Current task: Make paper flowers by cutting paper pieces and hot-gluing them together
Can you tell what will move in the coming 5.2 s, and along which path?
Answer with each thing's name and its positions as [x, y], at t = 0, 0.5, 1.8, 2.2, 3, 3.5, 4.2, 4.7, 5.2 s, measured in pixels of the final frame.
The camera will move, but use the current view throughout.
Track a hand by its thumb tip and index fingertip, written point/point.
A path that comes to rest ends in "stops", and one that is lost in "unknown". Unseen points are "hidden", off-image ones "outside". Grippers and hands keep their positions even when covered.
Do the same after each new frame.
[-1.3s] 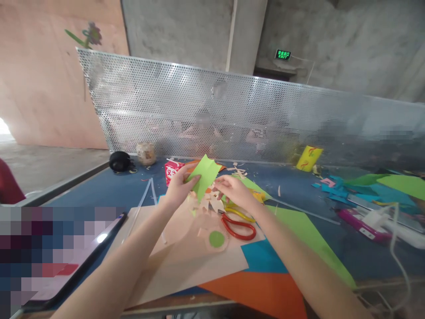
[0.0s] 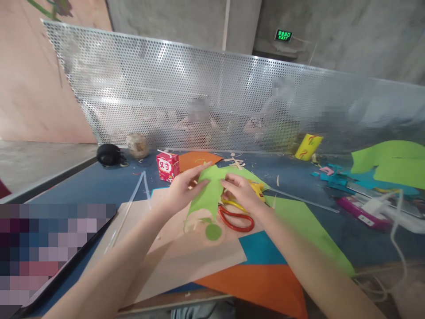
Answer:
light green paper scrap: [209, 192] [208, 191] [205, 207] [208, 196] [184, 171] [187, 173] [194, 177] [192, 169] [186, 181]
scissors with red and yellow handles: [230, 212] [230, 212] [230, 212] [230, 212] [230, 212] [230, 212] [229, 211] [235, 197] [232, 177]
left hand: [207, 182]/[211, 164] [206, 177]/[208, 174] [218, 193]/[215, 202] [217, 200]/[214, 207] [187, 176]/[188, 177] [189, 176]/[189, 179] [196, 181]/[195, 187] [194, 174]/[193, 179] [194, 168]/[191, 174]
right hand: [219, 181]/[221, 184] [218, 184]/[220, 172] [216, 185]/[216, 186] [221, 178]/[221, 185] unknown

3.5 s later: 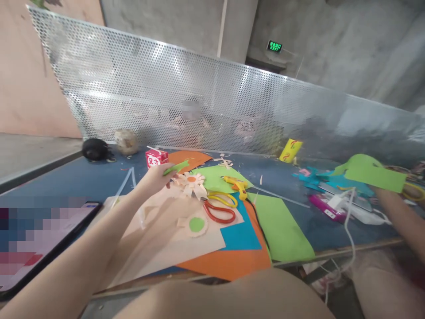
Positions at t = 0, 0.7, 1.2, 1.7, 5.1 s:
light green paper scrap: [175, 168] [181, 173] [179, 165] [172, 175] [186, 174]
scissors with red and yellow handles: [212, 204] [212, 204] [217, 191] [214, 172] [209, 188]
left hand: [176, 171]/[177, 175] [182, 176]/[181, 182] [181, 170]/[180, 175] [181, 163]/[178, 168] [189, 170]/[191, 174]

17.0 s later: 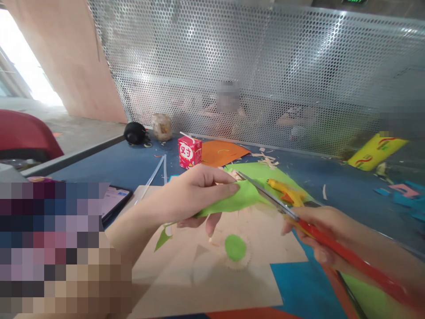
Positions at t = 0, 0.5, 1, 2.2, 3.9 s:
light green paper scrap: [229, 200] [228, 203] [232, 185] [241, 217] [210, 171]
left hand: [242, 189]/[240, 208] [243, 193]/[241, 213] [238, 178]/[235, 192] [249, 221]/[236, 211] [242, 174]/[245, 195]

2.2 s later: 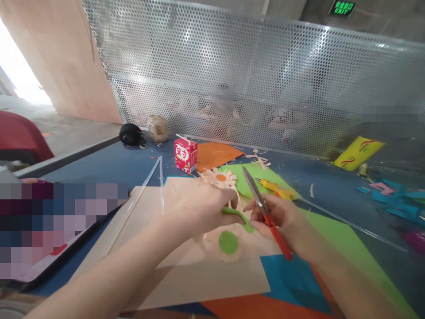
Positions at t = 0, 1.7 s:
light green paper scrap: [234, 214] [204, 171]
left hand: [241, 217]/[230, 209] [233, 174]/[236, 193]
right hand: [251, 224]/[250, 212] [254, 225]/[245, 224]

